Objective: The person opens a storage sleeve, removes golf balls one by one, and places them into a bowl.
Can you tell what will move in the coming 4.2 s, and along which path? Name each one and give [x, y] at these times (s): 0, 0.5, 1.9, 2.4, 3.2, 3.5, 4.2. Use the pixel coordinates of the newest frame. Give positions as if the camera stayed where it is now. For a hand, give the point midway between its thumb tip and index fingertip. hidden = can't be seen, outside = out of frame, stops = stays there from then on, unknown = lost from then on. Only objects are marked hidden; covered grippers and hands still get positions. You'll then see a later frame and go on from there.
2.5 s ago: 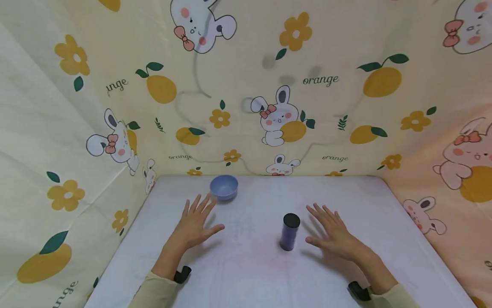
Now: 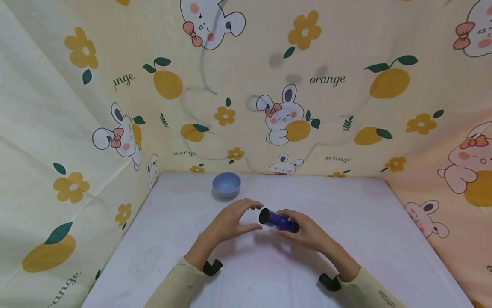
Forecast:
black round tube cap: [264, 216] [264, 217] [260, 227] [264, 220] [262, 225] stops
left hand: [267, 217] [269, 220] [269, 229] [271, 222] [269, 228] stops

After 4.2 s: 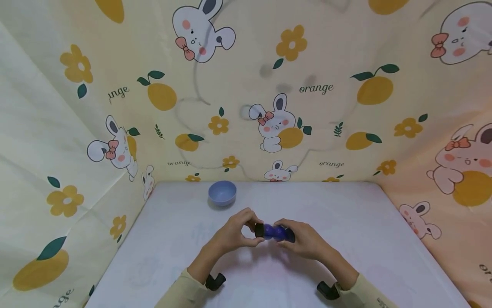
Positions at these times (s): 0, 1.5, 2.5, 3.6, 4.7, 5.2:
clear plastic storage tube: [277, 233] [277, 231] [287, 226] [289, 222] [283, 223] [280, 225]
black round tube cap: [259, 230] [258, 226] [245, 222] [239, 232] [241, 237] [241, 237]
blue golf ball: [268, 231] [267, 229] [278, 222] [279, 219] [273, 221] [269, 222]
blue golf ball: [278, 233] [278, 231] [289, 227] [291, 223] [286, 224] [283, 225]
blue golf ball: [289, 235] [290, 234] [300, 232] [302, 228] [297, 227] [295, 227]
left hand: [267, 233] [265, 227] [250, 223] [243, 231] [263, 218] [266, 220]
right hand: [280, 235] [279, 233] [291, 230] [291, 225] [287, 226] [285, 227]

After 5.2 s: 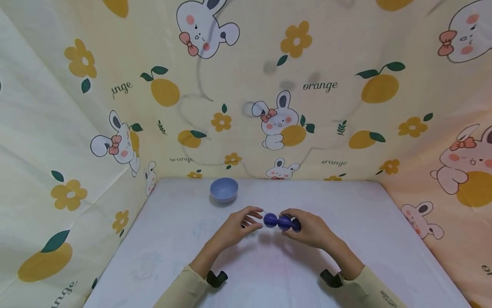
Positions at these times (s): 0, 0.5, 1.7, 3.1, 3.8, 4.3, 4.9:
blue golf ball: [271, 220] [270, 220] [271, 219] [266, 218] [261, 216] [252, 207] [235, 196]
left hand: [267, 218] [268, 219] [268, 218] [269, 217] [265, 216] [255, 207] [239, 196]

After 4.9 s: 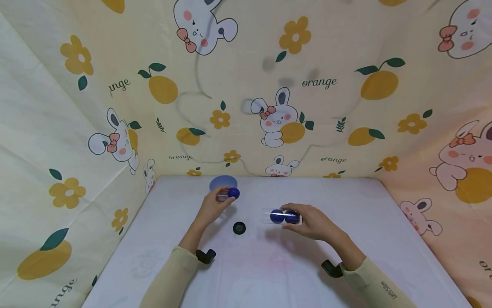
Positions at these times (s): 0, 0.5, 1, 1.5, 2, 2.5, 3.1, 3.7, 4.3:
blue golf ball: [234, 193] [223, 188] stops
left hand: [238, 193] [228, 188] [228, 189] [228, 192] [230, 195] [254, 208] [266, 214] stops

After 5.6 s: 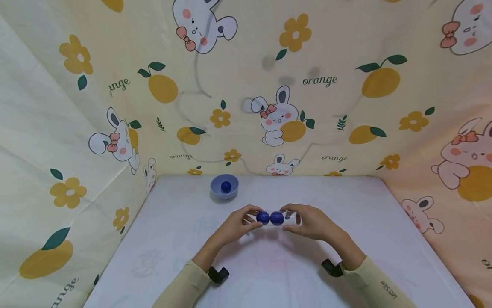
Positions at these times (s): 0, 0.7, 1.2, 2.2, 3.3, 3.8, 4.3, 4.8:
blue golf ball: [263, 218] [254, 212] [237, 197] [224, 189] hidden [226, 191] stops
left hand: [267, 217] [259, 212] [241, 198] [229, 189] [241, 195] [254, 204] [264, 211] [269, 216]

